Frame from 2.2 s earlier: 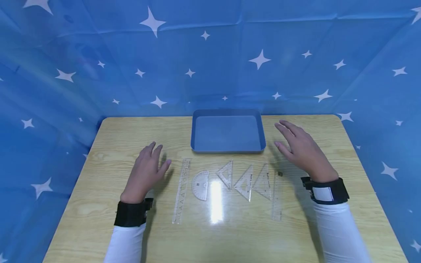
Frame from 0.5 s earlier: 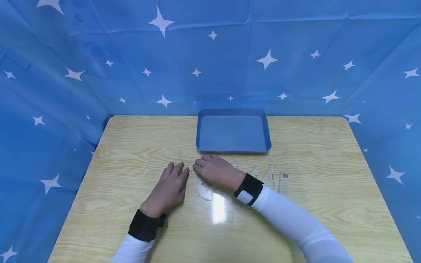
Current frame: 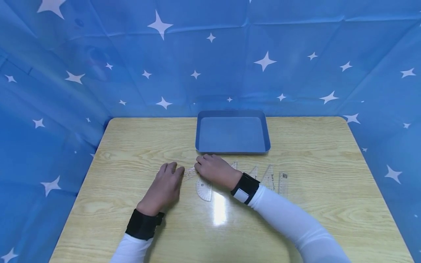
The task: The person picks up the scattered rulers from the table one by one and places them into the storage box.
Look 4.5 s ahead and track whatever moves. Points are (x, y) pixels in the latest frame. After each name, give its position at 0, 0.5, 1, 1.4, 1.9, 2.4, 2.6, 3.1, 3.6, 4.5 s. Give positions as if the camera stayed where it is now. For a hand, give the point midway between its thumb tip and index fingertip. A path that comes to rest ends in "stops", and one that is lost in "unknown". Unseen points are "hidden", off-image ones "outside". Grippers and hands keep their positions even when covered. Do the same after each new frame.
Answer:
clear stencil ruler with shape cutouts: (184, 179) (185, 177) (189, 175) (189, 175) (193, 165) (204, 151) (210, 147) (226, 144) (230, 144) (231, 145)
left hand: (180, 176) (177, 180) (178, 179) (178, 175) (185, 163) (191, 154) (195, 150) (210, 143) (216, 142) (219, 144)
right hand: (200, 167) (200, 163) (202, 164) (201, 163) (205, 157) (217, 145) (223, 144) (239, 144) (244, 143) (246, 146)

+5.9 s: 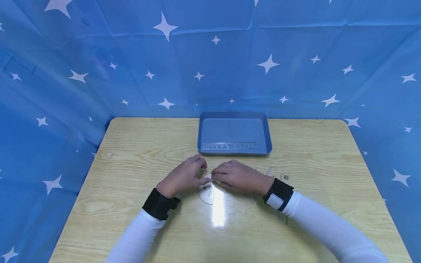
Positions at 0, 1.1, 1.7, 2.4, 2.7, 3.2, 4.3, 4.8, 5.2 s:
clear semicircular protractor: (207, 191) (207, 178) (206, 175) (205, 174) (205, 174) (204, 175) (208, 162) (217, 140) (218, 133)
left hand: (208, 174) (204, 181) (202, 176) (200, 175) (201, 175) (201, 176) (203, 159) (212, 139) (214, 132)
right hand: (214, 180) (216, 178) (212, 171) (209, 172) (210, 172) (210, 174) (213, 160) (219, 140) (220, 132)

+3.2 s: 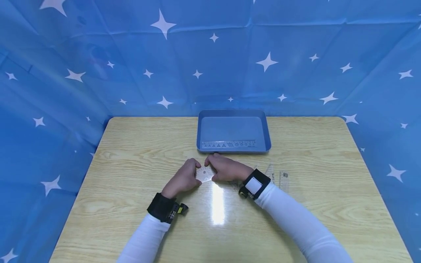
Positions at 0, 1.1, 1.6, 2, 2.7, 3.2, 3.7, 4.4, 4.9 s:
clear semicircular protractor: (204, 174) (208, 160) (216, 138) (217, 131) (219, 129) (219, 129) (220, 128) (217, 127) (217, 127)
small clear set square: hidden hidden (232, 175) (232, 175) (232, 175) (231, 178) (228, 178) (221, 173) (223, 169)
left hand: (200, 175) (203, 157) (211, 138) (213, 130) (214, 126) (214, 127) (215, 126) (204, 151) (219, 169)
right hand: (209, 172) (212, 159) (219, 138) (219, 130) (233, 138) (231, 171) (232, 170) (228, 166) (228, 166)

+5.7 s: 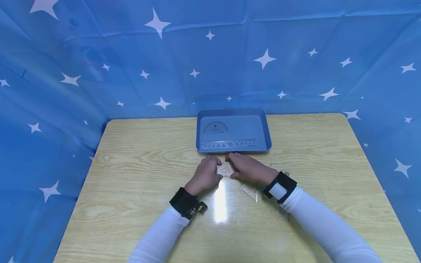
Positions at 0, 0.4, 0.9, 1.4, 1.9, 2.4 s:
small clear set square: (224, 170) (225, 171) (224, 167) (223, 148) (223, 141) (220, 131)
left hand: (221, 170) (222, 169) (219, 164) (219, 148) (217, 140) (213, 129)
right hand: (227, 169) (227, 170) (227, 164) (227, 150) (224, 141) (229, 131)

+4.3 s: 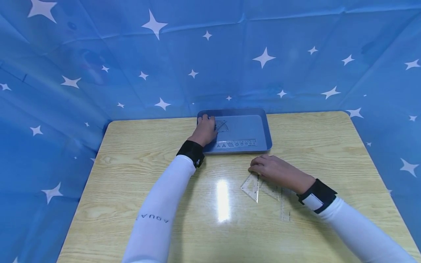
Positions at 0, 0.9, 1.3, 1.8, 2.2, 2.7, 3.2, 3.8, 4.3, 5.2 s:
clear set square with black lettering: (251, 186) (244, 183) (238, 181) (233, 177) (230, 175) (229, 173) (229, 172) (229, 173) (229, 172) (226, 142)
left hand: (215, 125) (221, 157) (221, 179) (224, 179) (222, 177) (222, 176) (223, 173) (222, 175) (222, 167) (221, 144)
right hand: (252, 172) (249, 174) (246, 173) (244, 173) (241, 173) (240, 173) (240, 173) (239, 173) (238, 172) (234, 141)

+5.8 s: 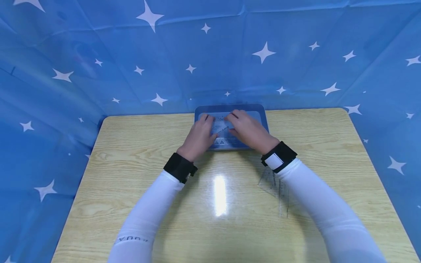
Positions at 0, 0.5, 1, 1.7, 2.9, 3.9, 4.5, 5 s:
clear set square with black lettering: (268, 182) (268, 182) (268, 182) (268, 182) (243, 176) (239, 172) (240, 173) (235, 159)
left hand: (216, 128) (213, 123) (214, 125) (217, 124) (233, 174) (231, 173) (233, 167) (228, 155)
right hand: (226, 127) (238, 125) (253, 139) (265, 168) (248, 168) (247, 172) (249, 172) (244, 157)

